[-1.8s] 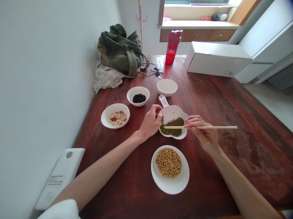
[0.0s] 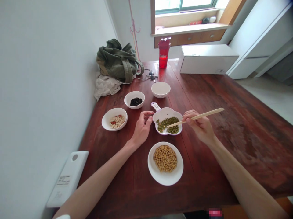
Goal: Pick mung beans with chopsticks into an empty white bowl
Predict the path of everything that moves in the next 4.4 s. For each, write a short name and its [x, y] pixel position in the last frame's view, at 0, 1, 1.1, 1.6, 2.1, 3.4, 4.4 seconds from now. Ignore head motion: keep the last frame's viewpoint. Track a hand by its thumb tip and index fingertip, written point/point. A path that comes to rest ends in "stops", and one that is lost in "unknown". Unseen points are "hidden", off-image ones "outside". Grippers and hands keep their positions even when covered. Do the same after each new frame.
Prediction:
pair of wooden chopsticks: [195, 117] [186, 123] [187, 122] [190, 121] [187, 123] [192, 121] [187, 123]
white bowl of soybeans: [165, 163] [157, 150] stops
left hand: [152, 117]/[153, 115] [158, 171]/[148, 134] [157, 171]/[147, 134] [156, 171]/[147, 135] stops
right hand: [185, 119]/[181, 123] [179, 125]/[173, 126] [179, 125]/[173, 126] [181, 123]/[177, 125] [180, 125]/[175, 128] [183, 124]/[177, 126] [180, 126]/[174, 128]

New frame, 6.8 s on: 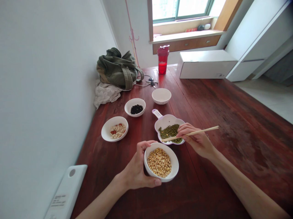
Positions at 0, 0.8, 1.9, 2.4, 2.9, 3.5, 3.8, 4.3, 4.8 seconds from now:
right hand: [182, 136]/[177, 139] [185, 132]/[179, 134] [183, 135]/[178, 137] [181, 135]/[177, 137] [188, 134]/[182, 137] [182, 131]/[176, 131] [181, 131]/[175, 131] [179, 133]/[175, 134] [181, 135]/[176, 137]

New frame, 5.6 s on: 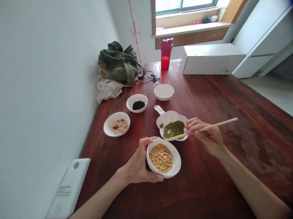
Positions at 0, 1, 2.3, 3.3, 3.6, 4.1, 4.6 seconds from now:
pair of wooden chopsticks: [201, 130] [194, 167] [205, 127] [202, 130] [224, 113] [276, 113] [269, 113]
white bowl of soybeans: [163, 158] [163, 159] [167, 163] [168, 167] [181, 175] [221, 117] [220, 113]
left hand: [164, 188]/[153, 144] [163, 186]/[153, 143] [161, 208]/[156, 150] [163, 211]/[156, 157] [173, 218]/[160, 161] [223, 131]/[205, 110] [215, 125]/[205, 104]
right hand: [193, 133]/[186, 135] [177, 159]/[172, 161] [192, 126]/[187, 129] [189, 129]/[185, 131] [216, 110]/[209, 112] [275, 104]/[261, 105] [262, 105]/[248, 104]

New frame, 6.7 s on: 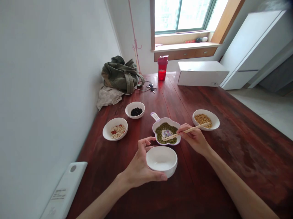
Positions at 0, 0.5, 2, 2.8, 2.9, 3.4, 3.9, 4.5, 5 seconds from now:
pair of wooden chopsticks: [187, 131] [185, 131] [185, 132] [188, 129] [190, 128] [194, 160] [192, 162] [193, 155] [186, 133]
plain white bowl: [162, 162] [163, 160] [162, 160] [162, 160] [162, 160] [163, 168] [164, 166] [166, 166] [169, 162]
left hand: [167, 183]/[151, 147] [167, 174]/[148, 146] [164, 175]/[150, 147] [164, 178]/[151, 147] [164, 178]/[151, 148] [164, 199]/[155, 151] [167, 192]/[155, 151] [169, 191]/[154, 151] [174, 176]/[156, 151]
right hand: [179, 132]/[177, 134] [179, 132]/[177, 135] [180, 132]/[177, 135] [181, 130]/[178, 131] [183, 128]/[179, 130] [193, 155]/[188, 156] [193, 161]/[184, 162] [189, 155]/[185, 157] [181, 132]/[177, 136]

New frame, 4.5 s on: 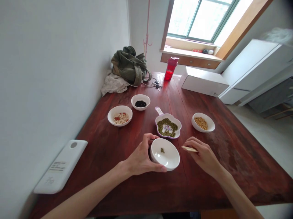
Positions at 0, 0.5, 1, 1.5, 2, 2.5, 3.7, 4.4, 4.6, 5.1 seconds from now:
pair of wooden chopsticks: [190, 149] [187, 128] [176, 139] [219, 127] [195, 129] [195, 126] stops
left hand: [167, 174]/[156, 140] [174, 162]/[157, 141] [172, 159]/[155, 141] [169, 159]/[155, 141] [169, 160]/[155, 140] stops
right hand: [186, 149]/[182, 150] [183, 127]/[178, 131] [173, 137]/[171, 140] [204, 121]/[194, 130] [186, 123]/[181, 135] [186, 120]/[182, 131] [194, 117]/[186, 130] [193, 117]/[186, 129] [187, 118]/[184, 130] [189, 117]/[183, 129]

